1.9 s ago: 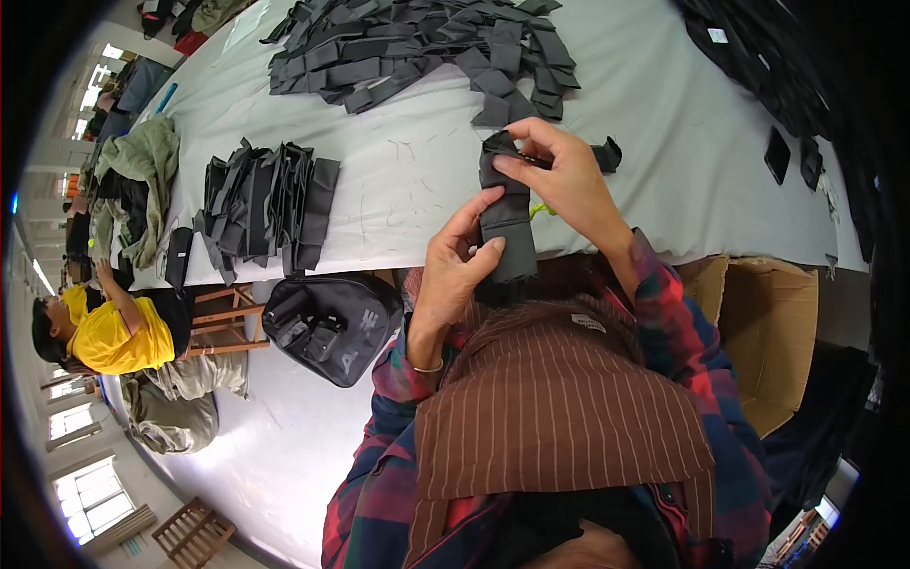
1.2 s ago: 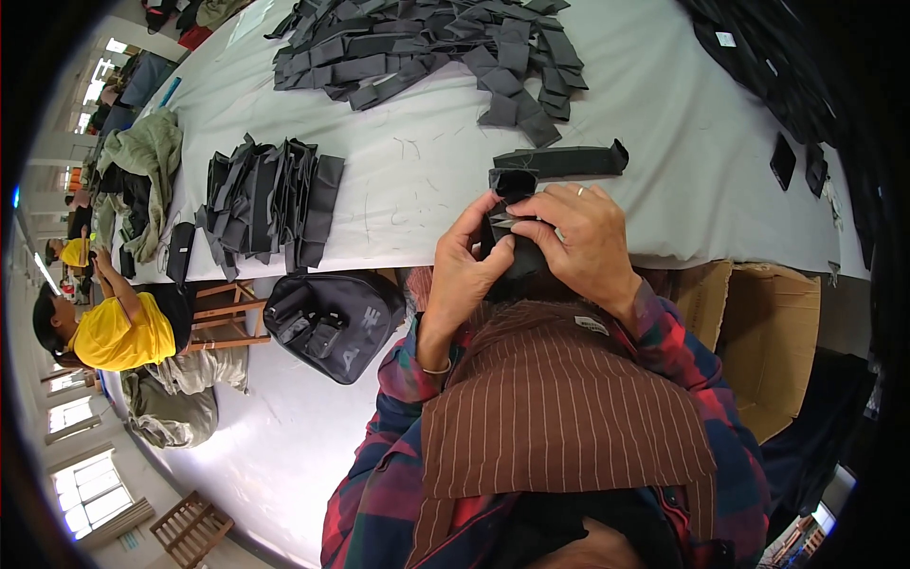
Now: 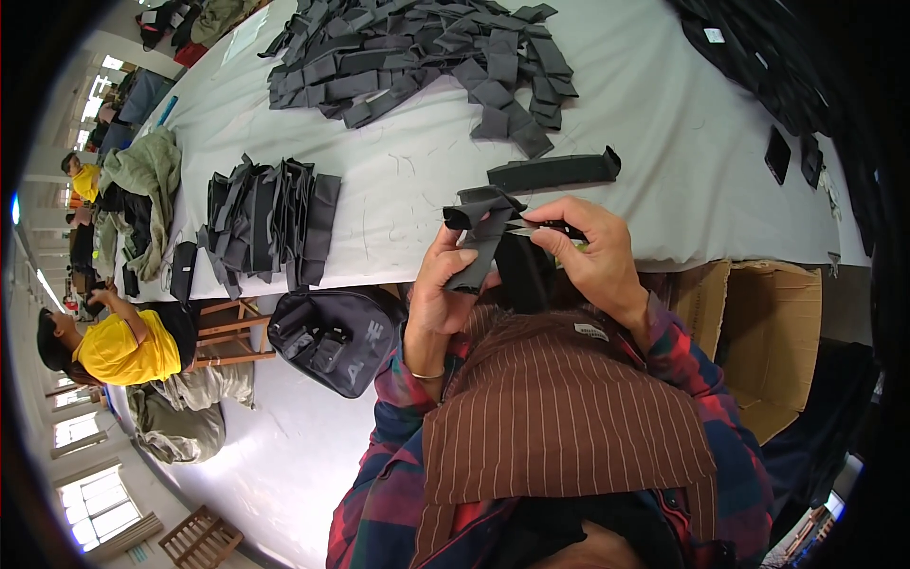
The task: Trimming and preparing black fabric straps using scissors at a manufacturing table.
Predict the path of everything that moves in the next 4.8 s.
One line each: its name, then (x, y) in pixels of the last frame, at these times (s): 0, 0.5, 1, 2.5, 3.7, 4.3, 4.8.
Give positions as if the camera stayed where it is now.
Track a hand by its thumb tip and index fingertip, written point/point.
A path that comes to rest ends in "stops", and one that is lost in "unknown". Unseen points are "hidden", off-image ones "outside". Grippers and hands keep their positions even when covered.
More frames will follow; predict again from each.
thread snips with neon green cord: (547, 228) (530, 225) (530, 229) (545, 202) (538, 211) stops
dark gray fabric strap: (495, 235) (505, 244) (509, 248) (503, 246) (504, 236) stops
left hand: (470, 253)/(480, 210) (447, 234)/(487, 214) (444, 235)/(482, 223) (497, 223)/(501, 225) (486, 230)/(492, 225) (481, 228)/(484, 233) (480, 229)/(480, 230)
right hand: (536, 234)/(538, 220) (528, 231)/(529, 217) (523, 237)/(527, 223) (517, 210)/(516, 198) (535, 218)/(526, 192) stops

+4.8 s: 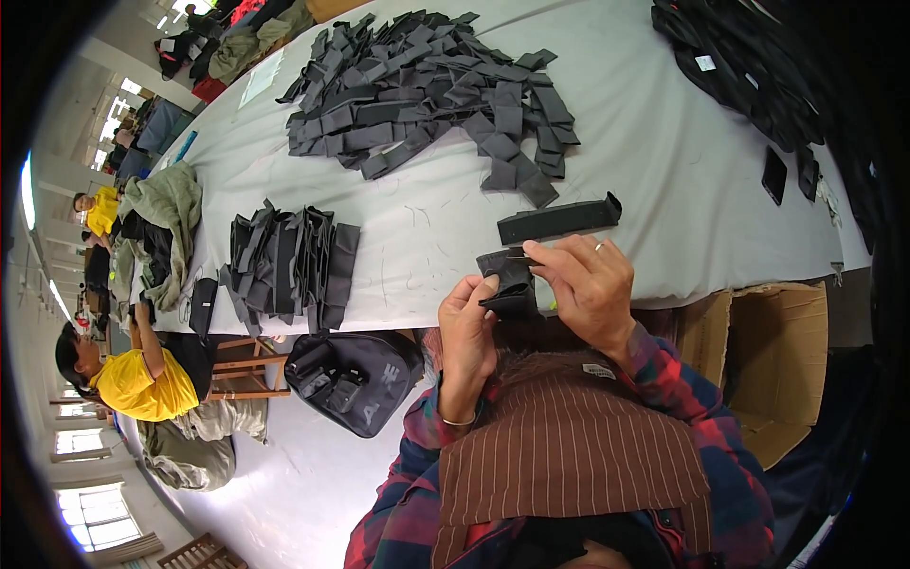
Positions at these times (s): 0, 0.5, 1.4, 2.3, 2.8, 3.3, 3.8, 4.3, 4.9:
thread snips with neon green cord: (537, 260) (539, 261) (555, 273) (545, 264) (529, 324) (539, 306) (530, 278) (524, 278) (564, 242)
dark gray fabric strap: (509, 283) (510, 283) (482, 256) (507, 257) (496, 270) (493, 266) (500, 266) (513, 267) (532, 268)
left hand: (491, 279)/(491, 280) (491, 282)/(491, 283) (488, 285)/(469, 278) (512, 298)/(495, 284) (498, 289)/(483, 275) (500, 294)/(486, 274) (506, 299)/(489, 275) (518, 303)/(495, 257) (531, 316)/(525, 274)
right hand: (542, 269)/(534, 246) (541, 268)/(531, 247) (547, 280)/(540, 257) (528, 275)/(527, 261) (545, 313)/(523, 308) (537, 313)/(525, 299) (539, 281)/(540, 268) (521, 286)/(523, 269) (539, 262)/(533, 234)

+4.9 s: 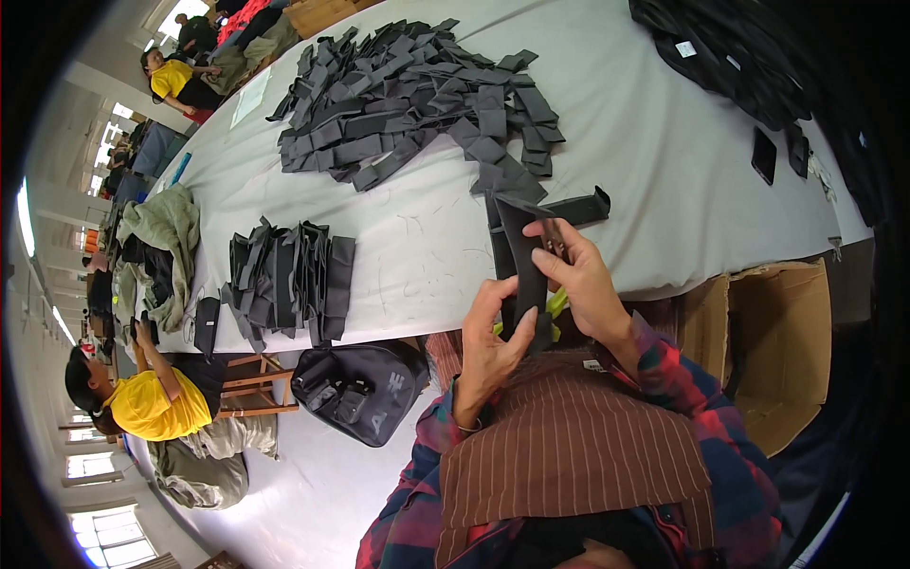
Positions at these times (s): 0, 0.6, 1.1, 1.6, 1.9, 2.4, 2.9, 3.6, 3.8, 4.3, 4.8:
thread snips with neon green cord: (553, 239) (538, 275) (569, 241) (552, 230) (552, 245) (563, 233) (570, 232) (570, 229) (569, 229) (568, 252) (552, 266)
dark gray fabric strap: (523, 267) (493, 275) (516, 264) (522, 268) (528, 270) (530, 267) (530, 265) (535, 275) (532, 272) (516, 274) (523, 292)
left hand: (526, 315)/(517, 274) (504, 282)/(485, 255) (537, 267)/(516, 250) (539, 268)/(524, 253) (539, 267)/(528, 248) (542, 261)/(539, 251) (543, 260)/(538, 249) (541, 275)/(530, 250) (530, 274)/(522, 242) (520, 280)/(518, 239) (534, 291)/(529, 247)
right hand: (529, 260)/(522, 233) (512, 296)/(507, 268) (559, 253)/(558, 228) (556, 233)/(554, 223) (557, 247)/(554, 237) (571, 239)/(569, 229) (565, 238)/(567, 225) (555, 231)/(555, 239) (553, 237)/(548, 240) (555, 258)/(548, 237) (551, 266)/(553, 261)

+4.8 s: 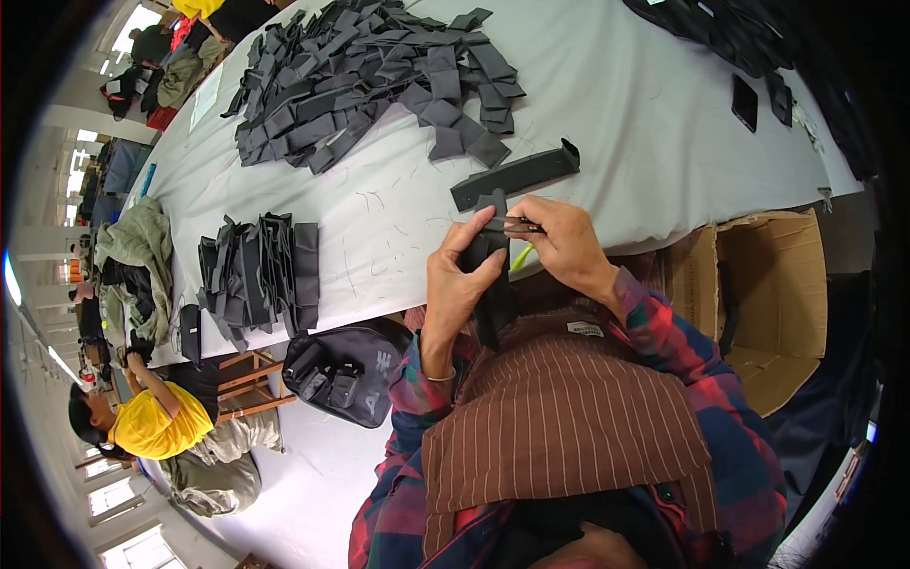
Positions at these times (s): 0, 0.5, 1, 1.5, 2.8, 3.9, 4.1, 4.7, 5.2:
thread snips with neon green cord: (519, 228) (556, 212) (518, 227) (520, 244) (523, 238) (511, 235) stops
dark gray fabric strap: (491, 259) (479, 272) (490, 282) (503, 305) (481, 231) stops
left hand: (502, 257)/(493, 211) (487, 242)/(474, 212) (495, 245)/(490, 216) (511, 285)/(468, 232) (488, 229)/(477, 213) (479, 237)/(476, 213) (480, 239)/(476, 214) (485, 236)/(478, 214) (486, 225)/(486, 216)
right hand: (518, 228)/(519, 223) (538, 218)/(543, 203) (517, 236)/(510, 217) (503, 269)/(491, 231) (532, 241)/(528, 233) (514, 240)/(509, 237) (513, 241)/(502, 236) (517, 242)/(510, 238) (514, 249)/(498, 243)

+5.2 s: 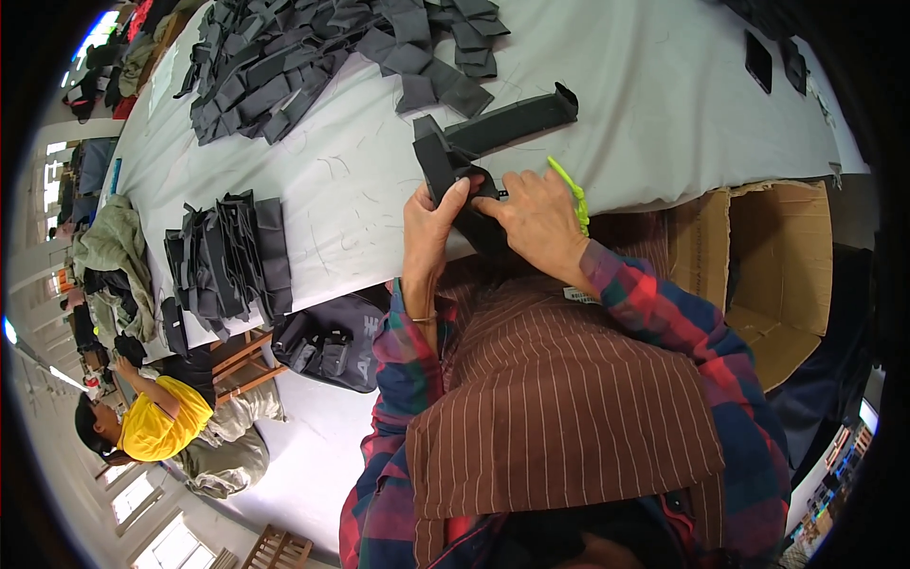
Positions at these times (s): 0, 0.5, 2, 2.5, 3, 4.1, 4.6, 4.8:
thread snips with neon green cord: (500, 195) (493, 191) (490, 212) (489, 213) (518, 187) (526, 145) (496, 249) (486, 247)
dark gray fabric strap: (458, 192) (453, 196) (447, 201) (446, 203) (429, 205) hidden hidden hidden
black fabric strap with curled end: (510, 122) (510, 122) (510, 122) (510, 122) (510, 122) (421, 166) (394, 195) (390, 191)
left hand: (467, 186)/(467, 173) (450, 193)/(453, 176) (454, 213)/(442, 181) (454, 211)/(442, 181) (417, 216)/(418, 186) (412, 204)/(446, 187) (379, 200)/(421, 159) (382, 208)/(425, 167)
right hand: (502, 210)/(483, 204) (495, 205)/(469, 197) (490, 223)/(490, 215) (491, 222)/(489, 215) (505, 192)/(495, 180) (500, 170)/(483, 173) (477, 263)/(463, 265) (471, 262)/(457, 263)

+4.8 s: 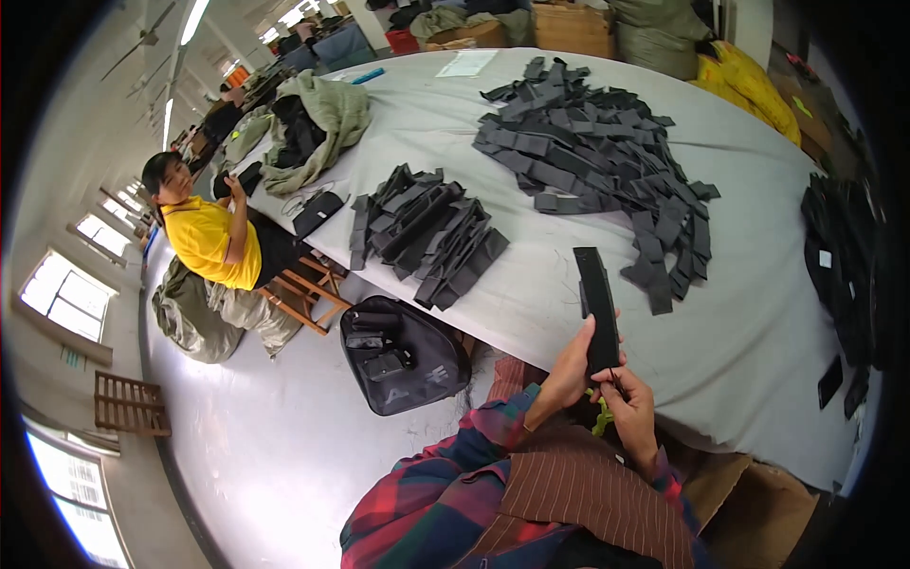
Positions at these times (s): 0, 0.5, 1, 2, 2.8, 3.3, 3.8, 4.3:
thread snips with neon green cord: (617, 384) (626, 358) (619, 351) (616, 355) (664, 330) (644, 319) (667, 328) (679, 325)
black fabric strap with curled end: (597, 310) (584, 309) (584, 318) (604, 326) (616, 345) (601, 343) (622, 374) (631, 366)
left hand: (584, 314)/(616, 315) (563, 309)/(595, 320) (563, 319)/(592, 329) (581, 330)/(607, 344) (593, 347)/(621, 355) (585, 344)/(604, 345) (615, 396)/(623, 385) (613, 400)/(625, 388)
right hand: (602, 386)/(593, 380) (618, 363)/(621, 343) (619, 356)/(621, 340) (615, 358)/(620, 347) (660, 332)/(668, 325) (640, 324)/(649, 317) (660, 323)/(665, 317) (666, 330)/(678, 310)

